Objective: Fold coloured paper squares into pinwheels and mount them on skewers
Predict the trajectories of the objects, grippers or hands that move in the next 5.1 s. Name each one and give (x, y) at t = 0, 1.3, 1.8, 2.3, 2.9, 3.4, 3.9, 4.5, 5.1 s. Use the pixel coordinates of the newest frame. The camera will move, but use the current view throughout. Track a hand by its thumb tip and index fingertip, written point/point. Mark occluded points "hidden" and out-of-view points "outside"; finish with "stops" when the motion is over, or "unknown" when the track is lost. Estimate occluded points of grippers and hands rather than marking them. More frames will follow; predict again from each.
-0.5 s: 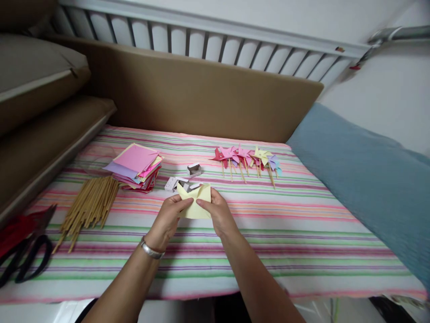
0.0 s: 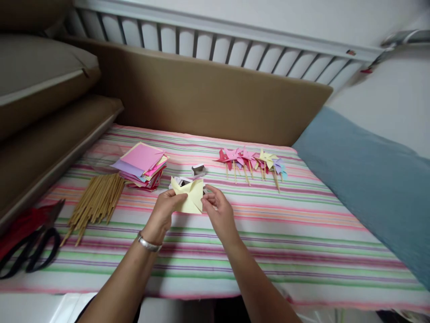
yellow paper pinwheel: (189, 196) (192, 203) (197, 211) (201, 205) (182, 193) stops
left hand: (191, 194)/(189, 192) (198, 205)/(199, 204) (199, 214)/(196, 217) (201, 201)/(201, 194) (185, 191)/(184, 191) stops
right hand: (204, 199)/(205, 185) (198, 205)/(198, 206) (200, 213)/(194, 193) (204, 201)/(208, 186) (200, 208)/(198, 192) (197, 207)/(189, 206) (194, 211)/(190, 209) (194, 209)/(191, 206) (196, 208)/(191, 206)

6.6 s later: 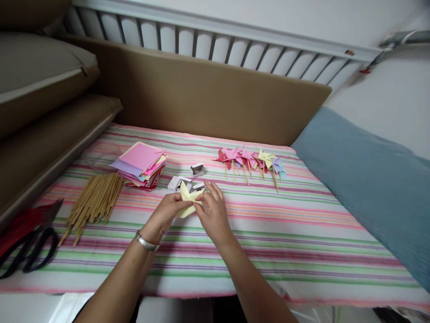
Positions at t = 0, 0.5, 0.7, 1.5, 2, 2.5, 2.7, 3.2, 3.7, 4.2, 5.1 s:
yellow paper pinwheel: (189, 200) (179, 192) (170, 188) (172, 190) stops
small metal pin: hidden hidden hidden hidden hidden hidden hidden (204, 201) (205, 213) (204, 213) (210, 212)
left hand: (196, 202)/(195, 200) (182, 193)/(180, 191) (171, 189)/(171, 185) (172, 192)/(173, 190) (174, 192)/(175, 190) (175, 192)/(177, 190) (175, 191)/(178, 189) (173, 190)/(175, 187) (177, 192)/(177, 190) (179, 194)/(179, 192) (175, 190)/(176, 186)
right hand: (198, 202)/(196, 201) (215, 191)/(213, 189) (208, 193)/(203, 194) (197, 195)/(198, 195) (196, 194)/(196, 194) (194, 195)/(195, 195) (193, 195)/(193, 196) (206, 201)/(205, 202) (208, 212)/(206, 214) (210, 212)/(204, 213) (214, 209)/(208, 209)

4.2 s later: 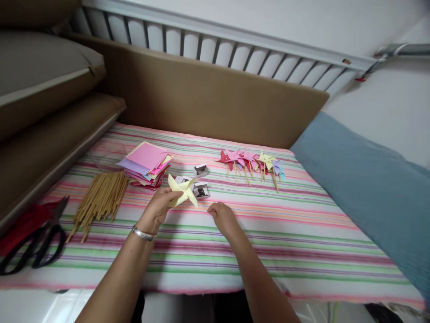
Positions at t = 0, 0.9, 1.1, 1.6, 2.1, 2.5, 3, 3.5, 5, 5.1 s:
yellow paper pinwheel: (184, 190) (181, 189) (182, 189) (182, 189) (183, 190) (184, 191) (186, 191) (187, 191) (202, 200) (202, 200)
small metal pin: (208, 212) (214, 212) (214, 212) (214, 214) (216, 213) (216, 209) (219, 207) (214, 204) (205, 201) (205, 201)
left hand: (186, 193)/(186, 191) (182, 189)/(182, 185) (183, 190)/(183, 186) (184, 190)/(184, 187) (184, 190)/(184, 188) (185, 191)/(185, 189) (187, 192)/(187, 189) (189, 192)/(187, 191) (207, 200)/(206, 197) (208, 200)/(207, 198)
right hand: (214, 212)/(208, 212) (218, 208)/(212, 209) (222, 205)/(215, 204) (217, 214)/(213, 212) (219, 213)/(214, 211) (220, 208)/(215, 210) (224, 205)/(219, 207) (218, 204)/(215, 205) (207, 203)/(205, 202) (207, 204)/(205, 202)

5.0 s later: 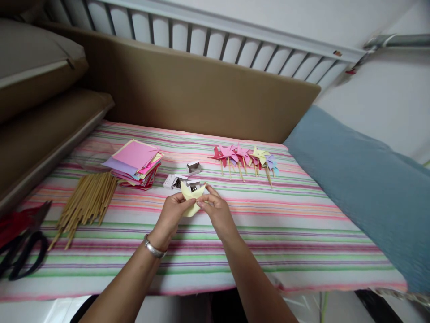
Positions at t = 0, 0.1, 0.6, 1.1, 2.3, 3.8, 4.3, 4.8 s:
yellow paper pinwheel: (193, 199) (193, 199) (194, 199) (194, 199) (195, 200) (185, 219) (95, 279) (48, 301)
left hand: (198, 199)/(198, 196) (198, 199)/(198, 196) (198, 200)/(199, 195) (200, 200)/(198, 195) (200, 202)/(199, 200) (190, 220)/(190, 214) (95, 280)/(105, 267) (48, 301)/(58, 296)
right hand: (198, 202)/(196, 201) (199, 202)/(196, 200) (199, 202)/(197, 201) (198, 201)/(199, 201) (199, 200)/(201, 201) (190, 218)/(196, 202) (144, 217)/(142, 212) (104, 190)/(112, 187)

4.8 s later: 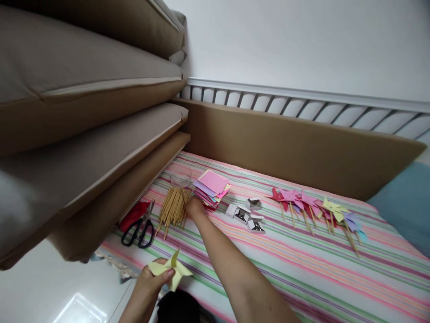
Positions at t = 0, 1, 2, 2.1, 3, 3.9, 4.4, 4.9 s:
yellow paper pinwheel: (172, 268) (269, 238) (265, 237) (266, 237) (273, 240) stops
wooden skewer: hidden (308, 230) (290, 236) (289, 235) (272, 233) (272, 230) stops
left hand: (175, 268)/(174, 268) (272, 238)/(266, 236) (267, 234)/(264, 234) (267, 235)/(264, 235) (271, 233)/(277, 232) stops
right hand: (184, 201)/(187, 201) (301, 229)/(298, 229) (286, 235)/(276, 233) (285, 234)/(276, 223) (277, 236)/(269, 234) (278, 242)/(271, 234) (280, 242)/(274, 234) (281, 241)/(275, 233)

